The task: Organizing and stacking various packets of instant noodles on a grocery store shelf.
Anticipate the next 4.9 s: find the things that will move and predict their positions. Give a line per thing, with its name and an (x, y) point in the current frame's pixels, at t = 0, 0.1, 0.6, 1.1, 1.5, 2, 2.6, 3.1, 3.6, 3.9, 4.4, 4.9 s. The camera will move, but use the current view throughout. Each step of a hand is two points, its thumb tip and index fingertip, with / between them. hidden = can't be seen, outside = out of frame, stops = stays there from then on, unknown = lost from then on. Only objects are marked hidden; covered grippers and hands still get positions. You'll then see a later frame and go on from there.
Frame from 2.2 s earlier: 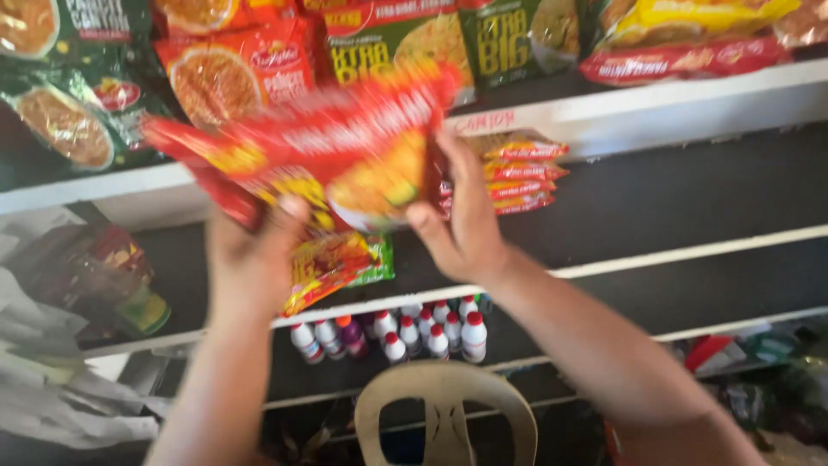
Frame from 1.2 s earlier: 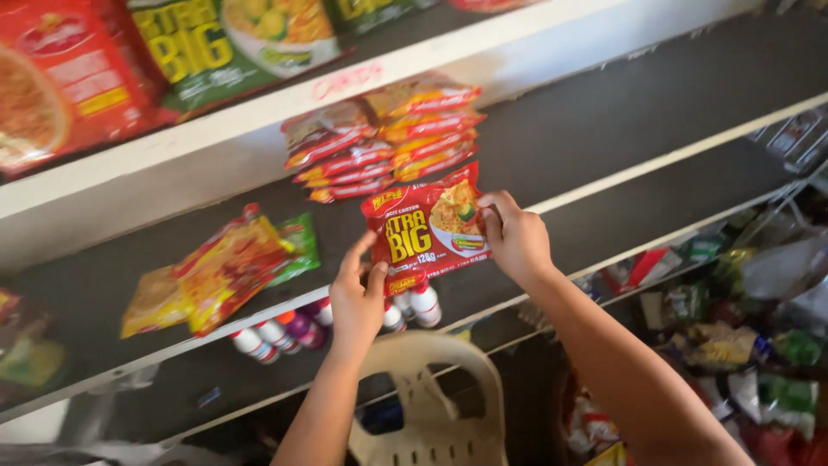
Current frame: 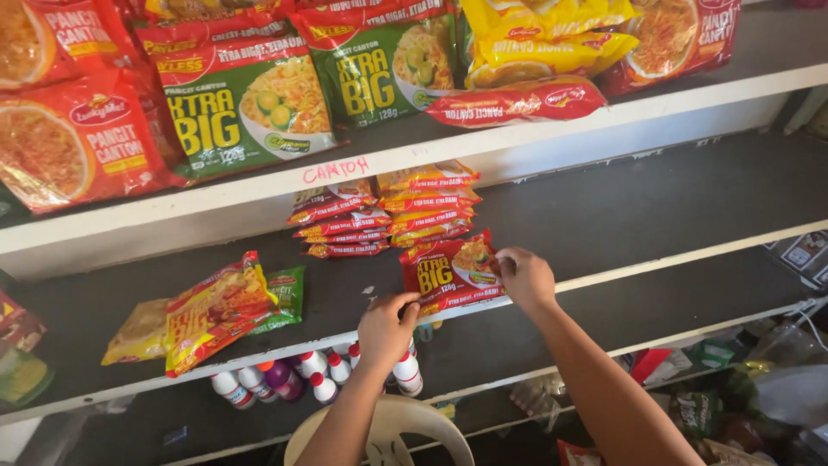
red Xtra Big noodle packet: (452, 273) (451, 276) (426, 303) stops
yellow Xtra Big noodle packet: hidden hidden outside outside outside outside outside outside outside (234, 324) (307, 324) (318, 322)
left hand: (416, 304)/(417, 296) (416, 308)/(417, 300) (359, 313)/(364, 302) (253, 180)/(249, 154) (176, 55)/(151, 11) outside outside outside (19, 243)/outside (231, 317)/(232, 298) (299, 328)/(292, 297) (269, 321)/(280, 308)
right hand: (503, 258)/(500, 255) (504, 258)/(502, 254) (482, 262)/(477, 255) (336, 173)/(332, 161) (298, 57)/(291, 22) (245, 64)/(264, 12) (242, 43)/outside outside (208, 253)/(203, 218) (335, 324)/(335, 295) (364, 324)/(374, 294) (386, 315)/(380, 302)

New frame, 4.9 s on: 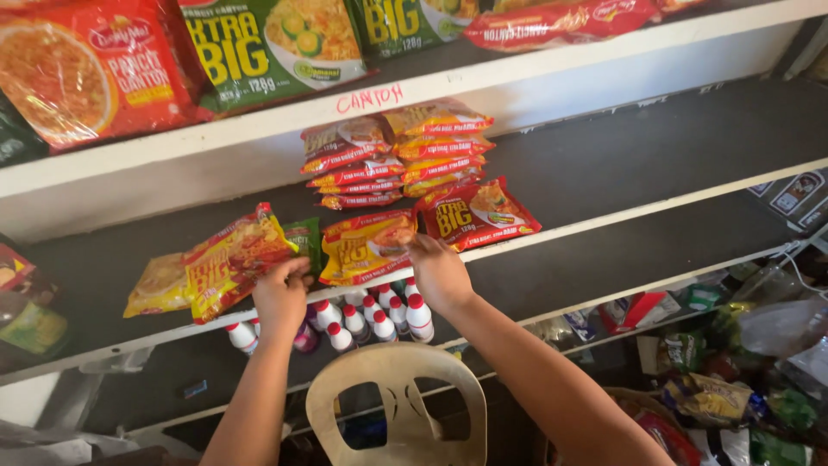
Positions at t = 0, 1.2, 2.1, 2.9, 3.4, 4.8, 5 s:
red Xtra Big noodle packet: outside outside outside outside outside (455, 275) (466, 248)
left hand: (299, 270)/(308, 258) outside outside outside outside (405, 311)/(375, 288) (424, 275)/(419, 265)
right hand: (415, 257)/(407, 246) outside outside outside outside (510, 265)/(501, 251) (519, 264)/(522, 221)

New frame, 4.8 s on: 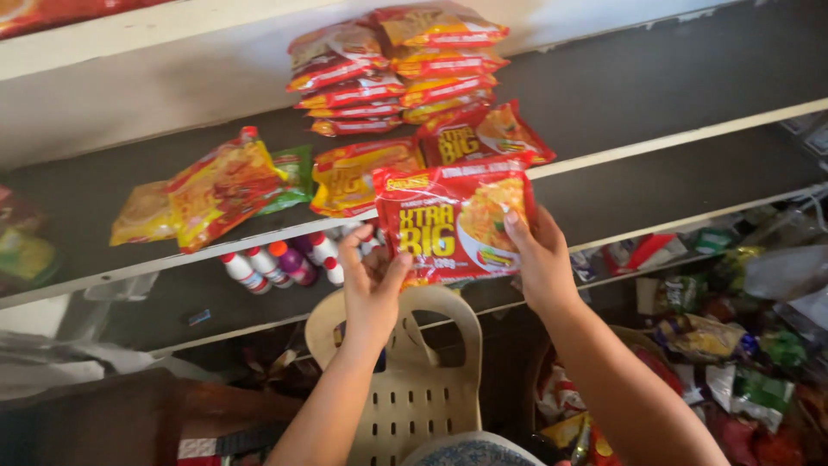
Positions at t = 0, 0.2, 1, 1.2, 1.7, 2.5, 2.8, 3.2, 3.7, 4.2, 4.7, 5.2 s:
red Xtra Big noodle packet: (455, 223) (469, 195) (470, 124) (470, 120) (479, 121) (483, 108) stops
green Xtra Big noodle packet: outside outside outside outside outside outside outside outside outside (333, 189) (444, 254) (581, 192)
left hand: (403, 257)/(373, 232) (424, 222)/(420, 211) (463, 166)/(440, 135) (452, 160)/(441, 136) (453, 173)/(451, 139) outside outside outside outside (286, 211)/(253, 181) (395, 241)/(396, 251) (519, 224)/(536, 199)
right hand: (513, 215)/(505, 200) (523, 214)/(530, 170) (515, 131)/(518, 108) (512, 132)/(517, 107) (523, 134)/(526, 107) (408, 7)/outside outside outside outside (383, 204)/(396, 151) (484, 256)/(490, 227) (631, 182)/(632, 168)

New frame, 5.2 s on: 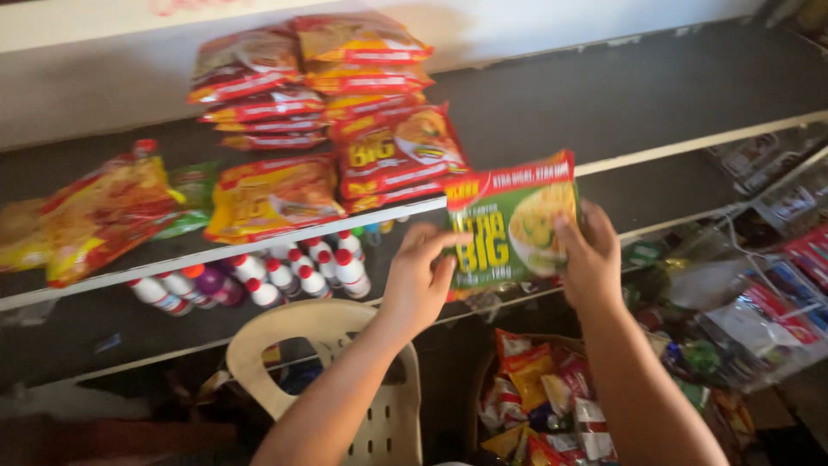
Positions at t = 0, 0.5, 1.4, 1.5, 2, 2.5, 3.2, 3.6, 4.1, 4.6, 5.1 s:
green Xtra Big noodle packet: (512, 227) (527, 132) (541, 142) stops
green Xtra Big noodle packet: outside outside outside outside outside outside (331, 262) (395, 253) (508, 119) (517, 107) (522, 115)
left hand: (449, 259)/(464, 236) (477, 156)/(484, 146) (486, 121)/(491, 100) (407, 51)/(405, 23) outside outside (256, 275)/(251, 280) (334, 267)/(313, 236) (487, 150)/(467, 109) (534, 145)/(512, 106) (526, 131)/(531, 111)
right hand: (561, 216)/(563, 201) (575, 149)/(579, 121) (539, 75)/(546, 54) (464, 74)/(464, 50) outside outside (381, 275)/(382, 257) (459, 249)/(448, 243) (563, 128)/(593, 88) (574, 94)/(575, 84) (593, 92)/(601, 61)

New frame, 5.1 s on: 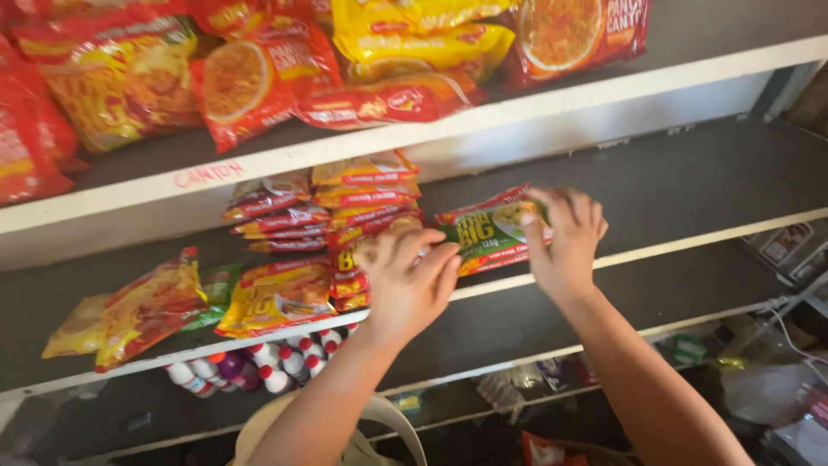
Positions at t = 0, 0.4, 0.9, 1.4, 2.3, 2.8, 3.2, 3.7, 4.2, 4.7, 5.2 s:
orange Lucky Me pancit canton packet: (265, 80) (283, 78) (224, 73) (138, 85) (71, 293) (42, 295) (37, 314) stops
yellow and red cheesy Xtra Big packet: (149, 308) (149, 308) (149, 308) (149, 308) (149, 308) (114, 296) (113, 299) (132, 289) (86, 311) stops
left hand: (457, 260)/(453, 248) (234, 95)/(174, 77) (208, 109)/(138, 56) (122, 134)/(56, 87) (21, 330)/(2, 317) (69, 317)/outside (81, 326)/(72, 319) (125, 321)/(100, 306) (117, 318)/(99, 298) (266, 206)/(251, 166) (418, 171)/(420, 10)
right hand: (528, 218)/(530, 193) (335, 243)/(310, 214) (277, 181)/(248, 141) (249, 189)/(238, 152) (108, 339)/(83, 294) (157, 324)/(147, 293) (134, 344)/(136, 302) (125, 363)/(140, 312) (118, 371)/(107, 328) (288, 232)/(263, 203) (499, 102)/(528, 33)

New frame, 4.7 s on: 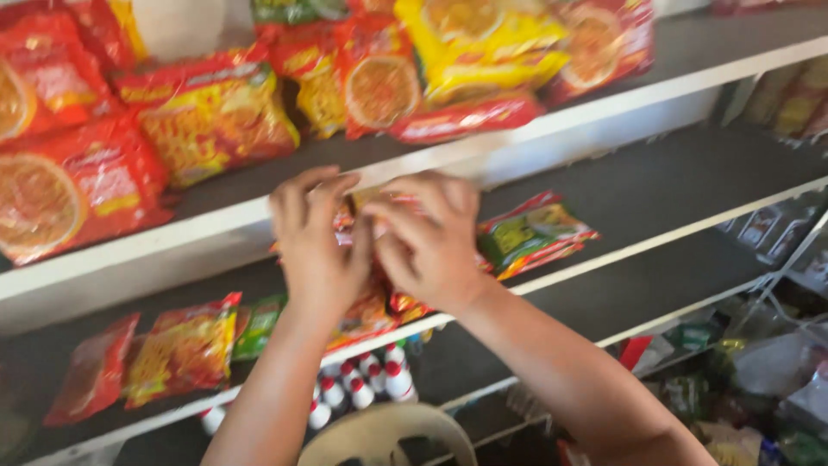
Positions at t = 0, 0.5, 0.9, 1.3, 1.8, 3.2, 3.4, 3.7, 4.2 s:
red Lucky Me pancit canton packet: (452, 123) (452, 123) (461, 111) (413, 116) (340, 111) (187, 402) (184, 423) (84, 401) (71, 356)
yellow Lucky Me pancit canton packet: (455, 34) (455, 34) (457, 37) (440, 40) (408, 39) (233, 333) (231, 362) (136, 346) (101, 317)
left hand: (355, 214)/(349, 178) (471, 172)/(477, 43) (461, 151)/(467, 50) (420, 138)/(396, 74) (349, 119)/(322, 90) (179, 411)/(178, 373) (172, 411)/(182, 389) (58, 401)/(68, 394) (59, 369)/(26, 368)
right hand: (385, 230)/(373, 204) (534, 108)/(556, 53) (512, 94)/(526, 48) (487, 68)/(495, 69) (481, 62)/(512, 81) (239, 415)/(228, 345) (214, 430)/(219, 356) (159, 421)/(148, 368) (143, 415)/(151, 357)

